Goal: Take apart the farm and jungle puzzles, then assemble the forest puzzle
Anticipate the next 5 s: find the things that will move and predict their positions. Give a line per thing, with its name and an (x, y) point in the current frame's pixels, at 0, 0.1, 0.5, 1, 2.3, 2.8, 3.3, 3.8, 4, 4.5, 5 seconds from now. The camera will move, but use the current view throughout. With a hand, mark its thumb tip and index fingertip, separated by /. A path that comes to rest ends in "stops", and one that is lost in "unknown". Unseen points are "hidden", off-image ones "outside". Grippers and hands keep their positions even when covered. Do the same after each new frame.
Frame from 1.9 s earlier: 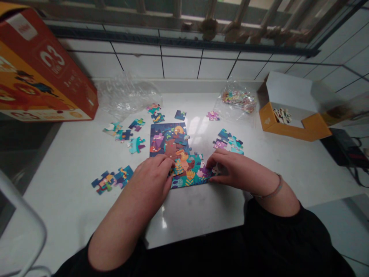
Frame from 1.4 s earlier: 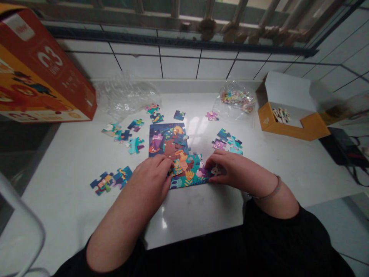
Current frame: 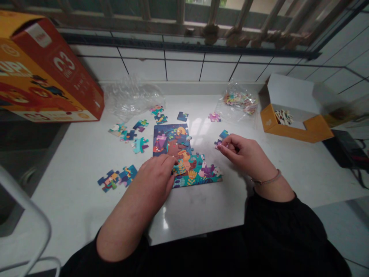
white and teal puzzle piece: (116, 129) (116, 129) (116, 129) (116, 129) hidden (204, 155) (214, 180) (214, 178) (219, 176) (210, 173) (221, 172)
left hand: (171, 174)/(177, 168) (171, 174)/(177, 165) (172, 173)/(179, 160) (172, 173)/(179, 165) unknown
right hand: (218, 147)/(223, 151) (219, 147)/(224, 150) (220, 144)/(226, 149) (220, 145)/(226, 149) (214, 152)/(217, 146) (210, 170)/(209, 157) (213, 164)/(215, 162) (212, 185)/(210, 177) (216, 179)/(216, 179) (211, 183)/(207, 172) (224, 178)/(219, 172)

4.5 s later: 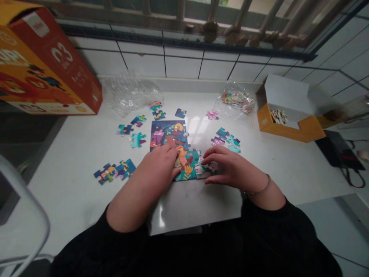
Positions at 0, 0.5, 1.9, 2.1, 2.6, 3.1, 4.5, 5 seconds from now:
white and teal puzzle piece: (205, 168) (216, 168) hidden hidden (220, 168) stops
yellow leaf puzzle piece: hidden hidden (197, 173) (208, 167) (233, 163) (238, 163) (229, 166) (229, 166)
left hand: (177, 169)/(180, 159) (177, 174)/(180, 168) (194, 179)/(199, 169) (198, 181)/(205, 164) (187, 178)/(190, 172) (187, 179)/(189, 174) (202, 200)/(202, 200) unknown
right hand: (206, 178)/(203, 167) (219, 174)/(214, 168) (200, 176)/(202, 168) (208, 169)/(210, 161) (238, 162)/(234, 161) (233, 165)/(233, 163) (237, 156)/(237, 158) (217, 155)/(229, 170)

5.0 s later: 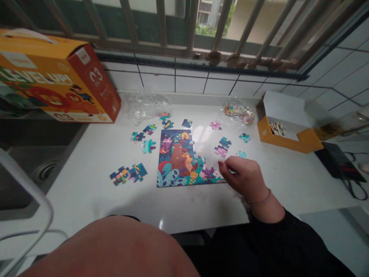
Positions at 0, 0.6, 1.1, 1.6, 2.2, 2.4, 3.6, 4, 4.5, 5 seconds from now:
dark blue puzzle piece: (187, 150) (187, 150) (187, 150) (187, 150) (187, 150) (186, 149) (204, 145) (197, 147) (190, 147) (190, 147)
right hand: (221, 162)/(232, 176) (234, 125)/(234, 138) (234, 125)/(234, 136) (234, 125)/(233, 137) (221, 130)/(225, 140) (192, 148)/(192, 145) (205, 140)/(206, 144) (201, 145)/(200, 141) (202, 146)/(200, 143) (210, 140)/(207, 140)

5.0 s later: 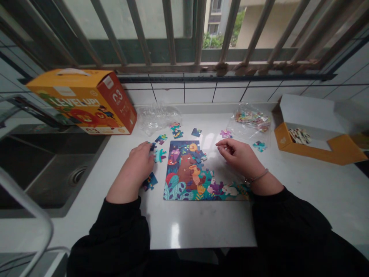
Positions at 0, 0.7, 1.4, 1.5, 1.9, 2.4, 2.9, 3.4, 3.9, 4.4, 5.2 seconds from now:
turquoise puzzle piece with white spots: (160, 155) (158, 158) (183, 154) (194, 158) (210, 153) (241, 144) (233, 147) (229, 158) (223, 167) stops
left hand: (153, 155)/(153, 146) (162, 160)/(155, 155) (178, 157)/(180, 149) (187, 160)/(190, 155) (201, 163)/(205, 149) (203, 177)/(207, 181) (199, 186)/(205, 184) (199, 187)/(205, 184) (199, 189)/(205, 186) (197, 191)/(204, 187) (202, 177)/(201, 163)
right hand: (220, 149)/(217, 148) (221, 148)/(218, 147) (215, 150)/(213, 149) (209, 155)/(208, 152) (212, 155)/(213, 152) (243, 143)/(243, 136) (236, 145)/(234, 140) (231, 155)/(224, 151) (225, 165)/(220, 161) (226, 165)/(221, 161) (228, 162)/(223, 159)

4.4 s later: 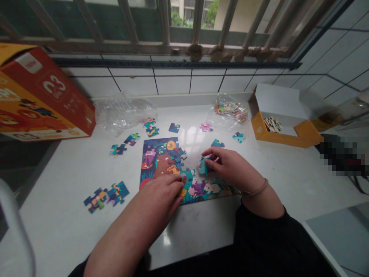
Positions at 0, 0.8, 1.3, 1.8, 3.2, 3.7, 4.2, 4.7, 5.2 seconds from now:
dark blue puzzle piece: (179, 155) (178, 157) (168, 159) stops
turquoise puzzle piece with white spots: (204, 166) (205, 164) (206, 162) (206, 157) (204, 165) (204, 165) (208, 166) (213, 172) (212, 170)
left hand: (177, 196)/(185, 190) (183, 179)/(181, 163) (179, 178)/(175, 167) (182, 195)/(186, 184) (181, 196)/(185, 181) stops
right hand: (207, 162)/(202, 158) (209, 159)/(203, 156) (209, 158)/(204, 154) (210, 153)/(208, 151) (209, 159)/(201, 157) (209, 165)/(198, 160) (215, 164)/(200, 166) (216, 168)/(205, 174) (217, 173)/(205, 168)

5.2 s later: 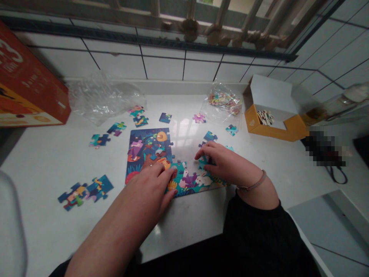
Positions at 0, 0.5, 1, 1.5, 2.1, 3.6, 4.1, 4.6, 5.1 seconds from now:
light turquoise puzzle piece: (229, 148) (229, 148) (229, 148) (228, 151) (201, 154) (193, 164) (194, 165) stops
blue and orange puzzle piece: (73, 196) (73, 196) (73, 196) (73, 196) (73, 196) (73, 196) (73, 196) (76, 194) (80, 192)
left hand: (170, 189)/(175, 175) (170, 188)/(175, 174) (172, 190)/(175, 175) (171, 190)/(175, 176) (171, 190)/(176, 176) (172, 189)/(175, 176) (172, 191)/(175, 177) (117, 180)/(102, 168) (96, 197)/(85, 188)
right hand: (208, 166)/(196, 161) (231, 139)/(226, 137) (233, 143)/(234, 146) (226, 155)/(232, 151) (202, 157)/(202, 151) (191, 165)/(193, 162) (191, 166)/(194, 166) (197, 151)/(204, 158) (200, 147)/(206, 154)

